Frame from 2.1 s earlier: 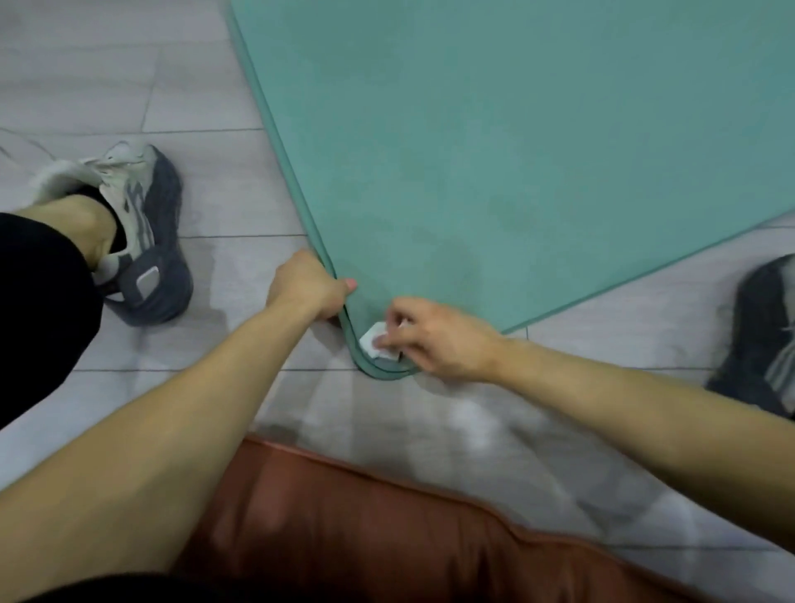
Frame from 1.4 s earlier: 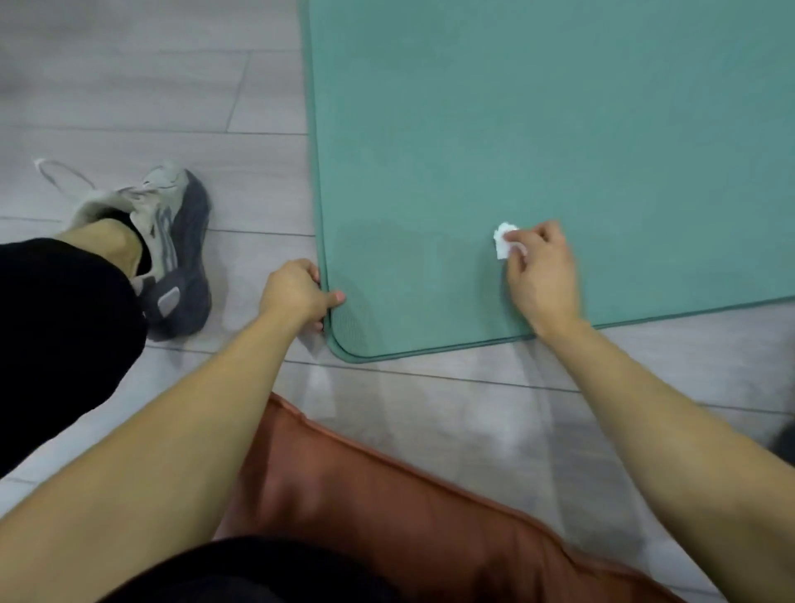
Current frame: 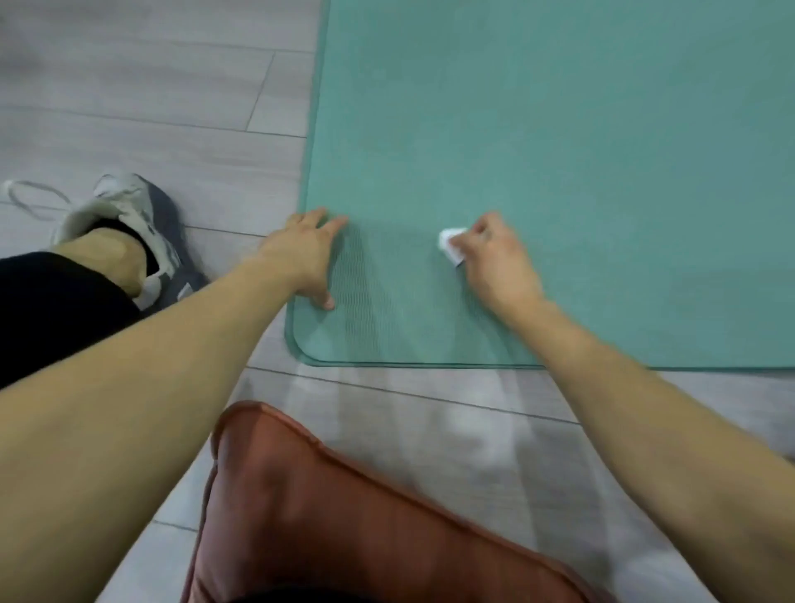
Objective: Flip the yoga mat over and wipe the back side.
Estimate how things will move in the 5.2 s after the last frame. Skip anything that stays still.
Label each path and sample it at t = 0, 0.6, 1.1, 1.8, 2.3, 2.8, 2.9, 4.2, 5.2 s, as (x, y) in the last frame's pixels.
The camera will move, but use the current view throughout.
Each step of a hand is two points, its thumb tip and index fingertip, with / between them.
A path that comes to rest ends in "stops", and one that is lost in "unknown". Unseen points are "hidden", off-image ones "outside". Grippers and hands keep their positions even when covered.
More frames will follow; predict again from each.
green folded yoga mat: (565, 118) (555, 128) (555, 128) (555, 128) (555, 128) (555, 128) (555, 128) (588, 126) (565, 138)
crumpled white wipe: (452, 245) (421, 205) (469, 215) (449, 204) (391, 273) (390, 296) (377, 326) (589, 302) (581, 196)
left hand: (335, 312)/(339, 212) (336, 305)/(356, 208) (340, 303)/(361, 204) (339, 305)/(360, 209) (341, 305)/(361, 206) (340, 305)/(363, 207) (338, 302)/(361, 207) (326, 324)/(341, 320) (394, 321)/(404, 209)
right hand: (462, 250)/(456, 248) (435, 211)/(425, 209) (491, 177)/(487, 164) (454, 215)/(447, 206) (400, 277)/(394, 269) (395, 305)/(391, 297) (378, 334)/(382, 327) (589, 304)/(581, 303) (590, 192)/(581, 183)

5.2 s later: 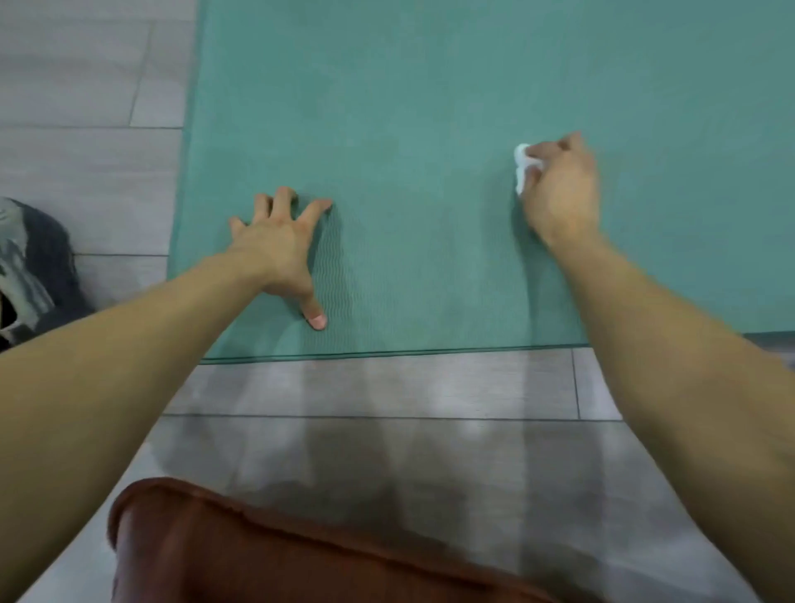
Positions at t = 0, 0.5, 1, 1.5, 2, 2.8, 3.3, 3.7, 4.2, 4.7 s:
green folded yoga mat: (491, 99) (491, 99) (491, 99) (491, 99) (489, 101) (474, 93) (453, 105) stops
crumpled white wipe: (525, 167) (570, 168) (558, 189) (503, 262) (443, 312) (545, 260) (549, 231) (405, 232) (366, 192) (342, 156)
left hand: (333, 336)/(330, 203) (336, 338)/(330, 208) (336, 340)/(333, 210) (361, 368)/(358, 255) (361, 348)/(382, 334) (291, 317)/(279, 286) (318, 311)/(309, 212) stops
right hand: (534, 161)/(524, 151) (577, 160)/(569, 166) (572, 185)/(560, 192) (510, 269)/(499, 252) (449, 319)/(440, 305) (553, 263)/(553, 249) (560, 228)/(560, 215) (410, 233)/(403, 223) (371, 200)/(368, 200) (357, 170)/(351, 171)

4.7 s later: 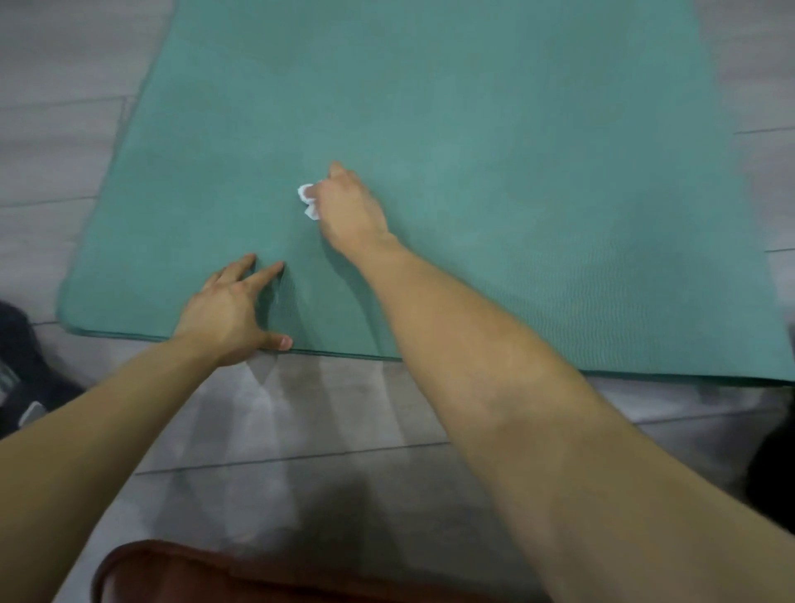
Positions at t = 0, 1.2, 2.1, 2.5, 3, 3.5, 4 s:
crumpled white wipe: (308, 200) (349, 325) (621, 295) (505, 291) (512, 225) (568, 184) (597, 183)
left hand: (299, 347)/(282, 254) (289, 332)/(311, 284) (408, 366)/(401, 263) (375, 368)/(391, 268) (379, 319)/(404, 226) (398, 311)/(420, 200) (473, 321)/(491, 200)
right hand: (324, 212)/(319, 212) (358, 343)/(348, 334) (624, 297)/(619, 291) (509, 299)/(502, 283) (517, 232)/(512, 227) (568, 189)/(568, 184) (601, 194)/(589, 191)

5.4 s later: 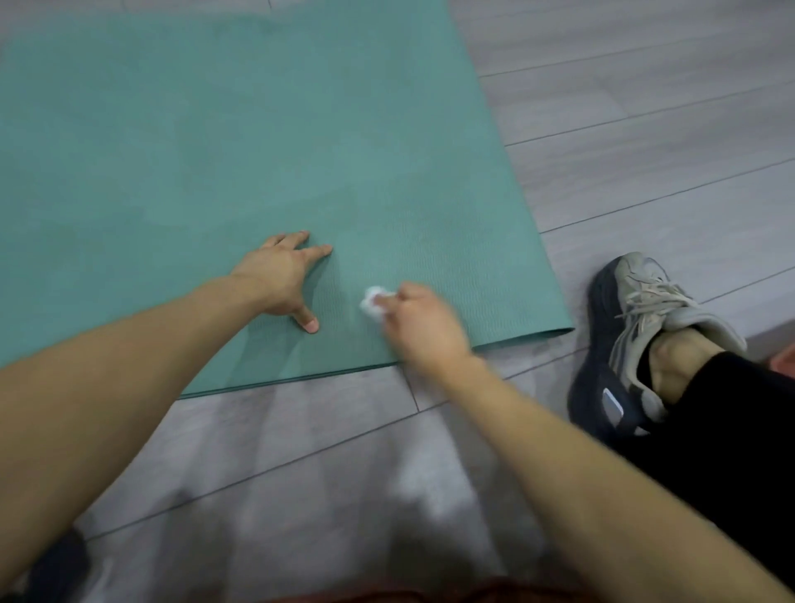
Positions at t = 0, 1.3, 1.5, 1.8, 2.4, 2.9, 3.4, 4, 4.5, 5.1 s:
crumpled white wipe: (375, 302) (527, 260) (514, 228) (542, 226) (453, 181) (434, 183) (422, 196) (492, 206) (523, 227) (548, 282)
left hand: (324, 337)/(329, 242) (332, 337)/(347, 286) (353, 327)/(361, 287) (443, 257)/(445, 222) (348, 208)/(374, 183) (345, 286)/(383, 210) (346, 287)/(383, 211) (340, 284)/(428, 216) (348, 281)/(424, 235) (341, 267)/(408, 255)
right hand: (382, 311)/(381, 302) (540, 281)/(521, 258) (527, 251)/(506, 225) (555, 239)/(532, 223) (459, 194)/(449, 197) (449, 191)/(438, 168) (427, 206)/(419, 208) (503, 212)/(491, 218) (528, 239)/(516, 242) (556, 297)/(540, 295)

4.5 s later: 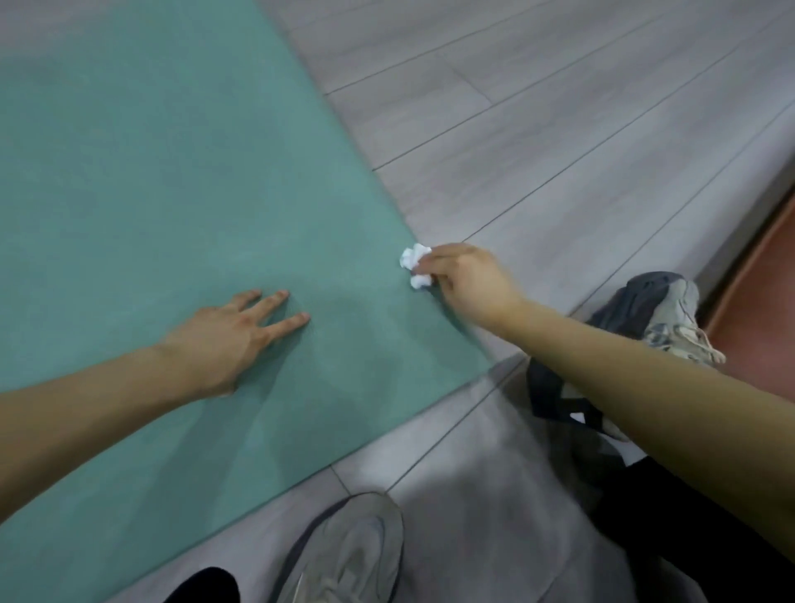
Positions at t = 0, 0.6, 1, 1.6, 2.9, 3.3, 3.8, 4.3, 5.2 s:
crumpled white wipe: (417, 265) (457, 321) (473, 347) (369, 395) (261, 216) (276, 199) (299, 263) (291, 246) (159, 291)
left hand: (242, 382)/(314, 305) (227, 369)/(304, 330) (227, 381)/(304, 331) (234, 376)/(307, 336) (222, 325)/(197, 243) (217, 329)/(193, 211) (220, 328)/(199, 205) (220, 327)/(201, 203) (140, 394)/outside
right hand: (426, 277)/(415, 282) (469, 336)/(453, 336) (495, 369)/(475, 357) (394, 404)/(373, 403) (271, 217)/(268, 211) (288, 212)/(287, 198) (311, 266)/(292, 255) (307, 246)/(287, 246) (165, 285)/(165, 288)

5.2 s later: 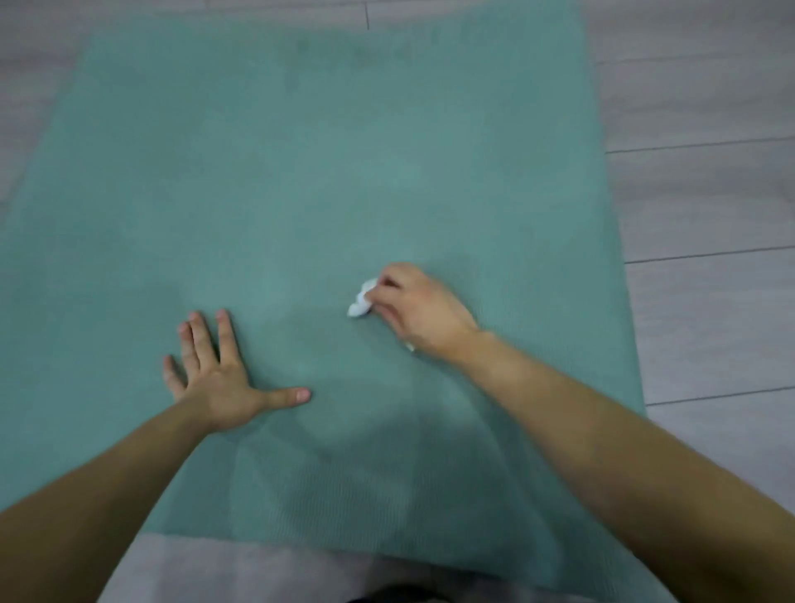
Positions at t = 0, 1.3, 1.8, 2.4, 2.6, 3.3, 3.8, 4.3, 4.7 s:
crumpled white wipe: (365, 300) (456, 210) (285, 270) (303, 263) (421, 213) (218, 276) (194, 219) (171, 253) (182, 223)
left hand: (315, 389)/(219, 308) (284, 411)/(224, 309) (208, 403)/(159, 317) (207, 400)/(154, 314) (208, 400)/(154, 315) (138, 414)/(31, 348) (138, 410)/(46, 351) (144, 414)/(45, 350) (143, 415)/(43, 349)
right hand: (373, 298)/(369, 297) (468, 205)/(468, 194) (294, 273)/(287, 266) (306, 259)/(309, 254) (434, 216)/(436, 211) (223, 281)/(215, 273) (198, 216)/(199, 209) (172, 249)/(173, 238) (182, 220)/(189, 212)

